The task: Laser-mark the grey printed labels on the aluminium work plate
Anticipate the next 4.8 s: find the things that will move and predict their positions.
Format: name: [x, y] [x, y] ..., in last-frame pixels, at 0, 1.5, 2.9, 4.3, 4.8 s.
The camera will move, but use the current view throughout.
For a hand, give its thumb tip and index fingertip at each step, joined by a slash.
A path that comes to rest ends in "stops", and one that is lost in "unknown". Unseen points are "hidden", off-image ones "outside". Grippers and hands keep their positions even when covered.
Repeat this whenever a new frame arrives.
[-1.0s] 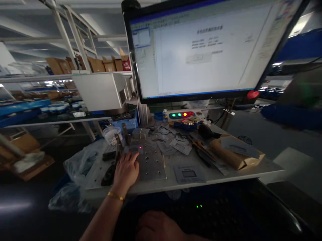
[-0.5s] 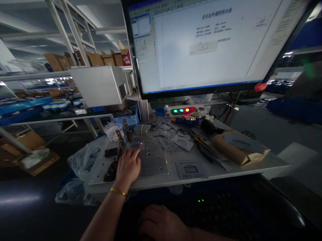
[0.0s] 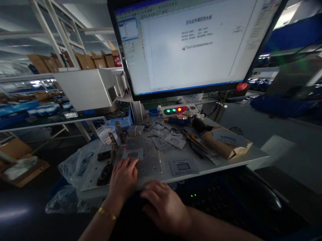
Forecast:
grey printed label: [132, 155] [230, 138] stops
grey printed label: [184, 167] [184, 168] [132, 149] stops
left hand: [133, 167]/[138, 159] [132, 192]/[135, 175] [134, 159]/[135, 150] stops
right hand: [144, 206]/[140, 195] [185, 156]/[179, 152] [145, 226]/[140, 219] outside/[132, 223] outside/[128, 226]

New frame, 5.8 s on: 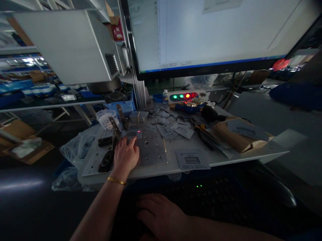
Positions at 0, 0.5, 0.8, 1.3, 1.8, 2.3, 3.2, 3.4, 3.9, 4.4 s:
grey printed label: [132, 135] [132, 134] [132, 134] [132, 134] [132, 134] [132, 134] [246, 129] stops
grey printed label: [192, 159] [192, 159] [192, 159] [192, 159] [192, 159] [192, 159] [192, 159] [192, 159] [190, 158] [145, 154]
left hand: [134, 146]/[135, 137] [134, 145]/[135, 137] [134, 145]/[135, 137] [133, 146]/[135, 137] [133, 146]/[135, 137] [133, 145]/[135, 137] [143, 181]/[140, 163] [143, 181]/[143, 166] [139, 180]/[141, 166] [146, 172]/[148, 157]
right hand: outside/[137, 217] [134, 240]/[137, 220] outside/[136, 220] outside/[137, 219] [135, 239]/[137, 220] [134, 237]/[137, 217] [210, 140]/[203, 131] [213, 141]/[206, 133] [197, 155]/[188, 153] [157, 180]/[149, 174]

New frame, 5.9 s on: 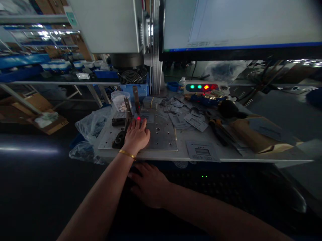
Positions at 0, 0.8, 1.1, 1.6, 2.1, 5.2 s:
left hand: [146, 130]/[144, 120] [145, 129]/[148, 121] stops
right hand: [130, 190]/[129, 175] [141, 207]/[140, 185] [141, 208]/[140, 186] [143, 205]/[140, 183] [149, 214]/[143, 177] unknown

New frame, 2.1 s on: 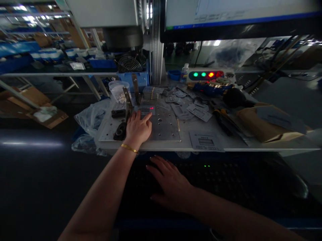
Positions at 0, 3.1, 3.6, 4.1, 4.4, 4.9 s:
grey printed label: [146, 110] hidden [141, 109] [142, 109] [149, 122] [158, 140]

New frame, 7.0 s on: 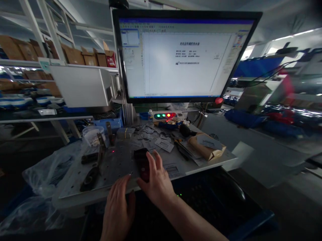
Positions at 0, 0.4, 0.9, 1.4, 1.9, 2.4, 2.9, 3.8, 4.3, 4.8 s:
grey printed label: [172, 169] [172, 169] [173, 170] [117, 171] [119, 152] stops
left hand: [130, 192]/[130, 178] [132, 190]/[130, 175] [123, 187]/[120, 171] [112, 188]/[116, 176] [120, 160]/[120, 155] [120, 160]/[119, 154] [120, 161]/[121, 155] stops
right hand: [142, 180]/[148, 154] [166, 181]/[162, 163] [179, 162]/[169, 157] [126, 213]/[117, 208] [136, 232]/[131, 236] [137, 234]/[132, 239] outside/[107, 226] unknown

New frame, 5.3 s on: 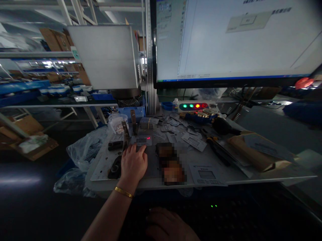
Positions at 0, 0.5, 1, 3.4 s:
right hand: [147, 240]/[145, 232] outside/[145, 230] outside/[145, 214] [145, 240]/[147, 226]

